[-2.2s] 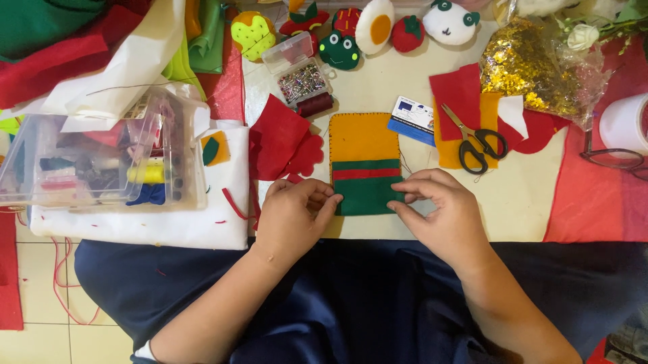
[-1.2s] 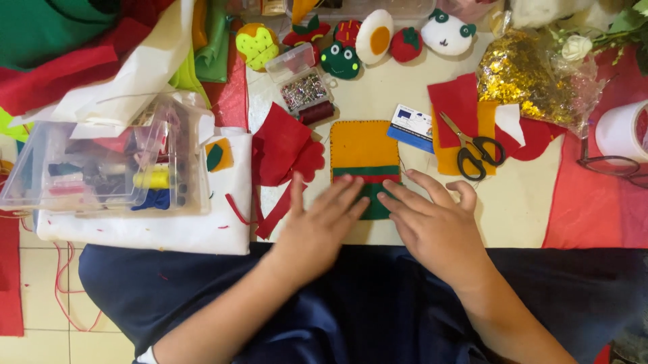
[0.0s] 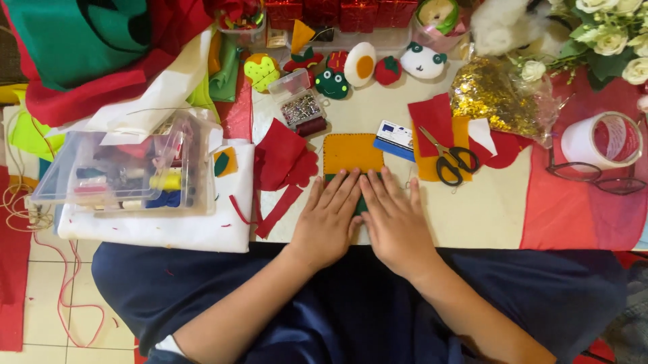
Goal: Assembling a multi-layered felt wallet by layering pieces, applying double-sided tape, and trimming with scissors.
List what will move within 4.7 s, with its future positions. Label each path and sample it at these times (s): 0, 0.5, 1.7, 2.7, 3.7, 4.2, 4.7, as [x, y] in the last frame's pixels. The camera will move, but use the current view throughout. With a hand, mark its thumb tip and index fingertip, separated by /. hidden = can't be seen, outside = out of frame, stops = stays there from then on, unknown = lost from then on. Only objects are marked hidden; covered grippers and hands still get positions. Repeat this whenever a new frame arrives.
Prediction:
mustard yellow stitched felt wallet base: [352, 153] [352, 153] [349, 156] [369, 177] [384, 213] [370, 211] [372, 206]
green felt rectangle: [354, 176] [354, 176] [353, 174] [376, 207] [393, 238] [378, 229] [381, 221]
stacked green and red felt pieces: [360, 202] [360, 202] [342, 209] [359, 247] [380, 289] [382, 281] [387, 276]
left hand: [362, 218]/[361, 181] [341, 207]/[321, 174] [330, 226]/[317, 185] [348, 265]/[334, 228] [327, 275]/[320, 223] [342, 305]/[303, 270] [312, 274]/[303, 264]
right hand: [363, 213]/[360, 177] [377, 205]/[400, 196] [367, 221]/[413, 194] [399, 252]/[412, 248] [433, 268]/[449, 254] [419, 285]/[461, 270] [431, 273]/[460, 278]

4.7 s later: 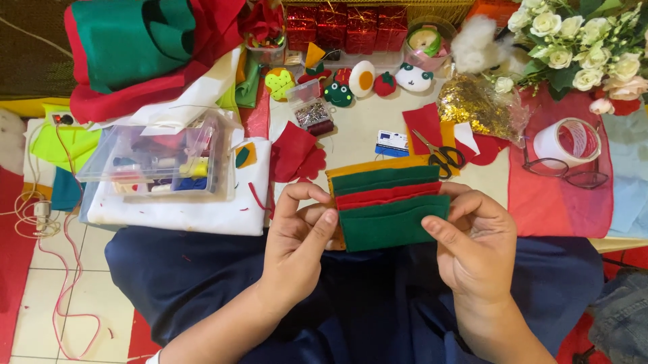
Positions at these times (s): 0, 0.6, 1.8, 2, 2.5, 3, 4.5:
mustard yellow stitched felt wallet base: [379, 165] [378, 167] [381, 172] [380, 172] [375, 175] [376, 178] [361, 167]
green felt rectangle: [386, 179] [381, 184] [388, 183] [387, 186] [381, 186] [382, 191] [367, 174]
stacked green and red felt pieces: [392, 217] [386, 221] [387, 223] [386, 224] [386, 225] [386, 228] [363, 207]
left hand: [332, 213]/[325, 205] [350, 226]/[322, 211] [347, 235]/[314, 215] [340, 227]/[308, 201] [356, 231]/[352, 209] [359, 235]/[355, 216] [324, 198]/[314, 154]
right hand: [427, 223]/[450, 224] [417, 229]/[449, 227] [420, 222]/[430, 207] [420, 224]/[430, 211] [418, 232]/[436, 213] [418, 224]/[463, 204] [386, 217]/[409, 186]

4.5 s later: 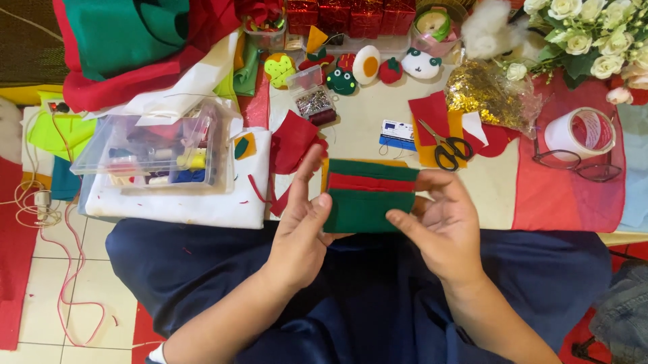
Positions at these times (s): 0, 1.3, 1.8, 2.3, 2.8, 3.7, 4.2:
mustard yellow stitched felt wallet base: [367, 162] [362, 181] [355, 200] [358, 197] [360, 197] [362, 207] [374, 179]
green felt rectangle: [373, 170] [369, 217] [386, 244] [379, 242] [371, 237] [371, 245] [376, 213]
stacked green and red felt pieces: [369, 204] [425, 149] stops
left hand: [328, 195]/[317, 147] [332, 217]/[312, 173] [336, 208]/[358, 185] [329, 198]/[371, 183] [331, 202]/[378, 202] [360, 255]/[377, 229] [356, 226]/[346, 161]
right hand: [392, 214]/[417, 182] [386, 227]/[412, 197] [412, 244]/[426, 234] [411, 238]/[452, 220] [398, 235]/[447, 226] [401, 241]/[424, 241] [410, 199]/[419, 206]

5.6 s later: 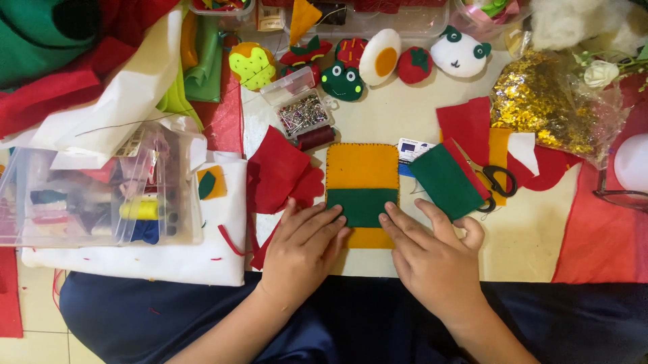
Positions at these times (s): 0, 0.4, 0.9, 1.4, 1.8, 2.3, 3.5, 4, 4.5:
left hand: [347, 227]/[343, 222] [342, 229]/[341, 215] [382, 270]/[383, 217] [383, 281]/[377, 218] [378, 270]/[368, 210] [340, 201]/[348, 179] [340, 202]/[347, 190] [377, 257]/[357, 196] [391, 295]/[376, 213]
right hand: [401, 233]/[384, 218] [415, 233]/[399, 226] [493, 206]/[507, 197] [393, 218]/[384, 200] [391, 220]/[384, 199] [391, 211]/[382, 204] [387, 211]/[381, 191] [385, 227]/[367, 200] [406, 235]/[379, 213]

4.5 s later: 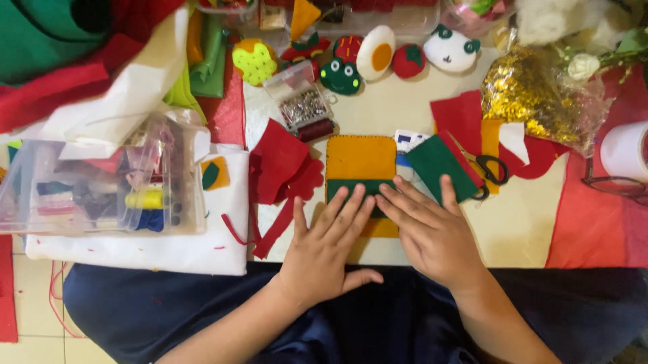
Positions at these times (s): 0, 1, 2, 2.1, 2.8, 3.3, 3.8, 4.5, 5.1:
green felt rectangle: [361, 196] [361, 196] [361, 196] [361, 196] [341, 204] [330, 204] [331, 209] stops
roll of white double-sided tape: [627, 151] [627, 151] [627, 151] [627, 151] [627, 151] outside [453, 297] outside outside
left hand: [388, 280]/[373, 200] [386, 286]/[374, 201] [358, 214]/[353, 206] [358, 207]/[351, 207] [320, 215]/[329, 198] [325, 228]/[308, 180] outside/[449, 357] outside outside
right hand: [402, 221]/[376, 200] [387, 212]/[379, 206] [367, 235]/[375, 230] [370, 236]/[376, 232] [464, 176]/[482, 156] outside [523, 296]/[482, 253] outside outside

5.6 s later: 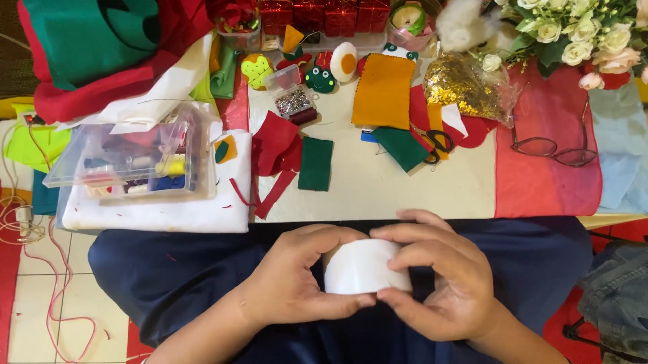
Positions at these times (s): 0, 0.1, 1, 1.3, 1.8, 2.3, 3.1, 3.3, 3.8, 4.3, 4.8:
green felt rectangle: [316, 164] [316, 164] [316, 164] [316, 164] [338, 163] [368, 258] [374, 162] [361, 126] [351, 123] [345, 107] [364, 127]
roll of white double-sided tape: [366, 268] [359, 266] [348, 255] [328, 269] [321, 258] [317, 239] [335, 152] [335, 131] [333, 124] [329, 120] [341, 128]
left hand: [373, 305]/[368, 247] [369, 304]/[365, 245] [352, 258]/[348, 222] [319, 259]/[324, 236] [308, 253]/[311, 215] [298, 211]/[300, 210] [326, 205]/[331, 204] [335, 220]/[331, 198] [339, 171]/[314, 156] [336, 200]/[329, 166] [337, 194]/[336, 156]
right hand: [380, 291]/[392, 266] [391, 270]/[390, 268] [377, 228]/[367, 239] [333, 172]/[342, 152] [345, 164]/[359, 135] [359, 235]/[357, 234] [381, 135]/[380, 138] [371, 100]/[373, 103] [356, 100]/[353, 97] [343, 84]/[346, 84] [362, 125]/[365, 117]

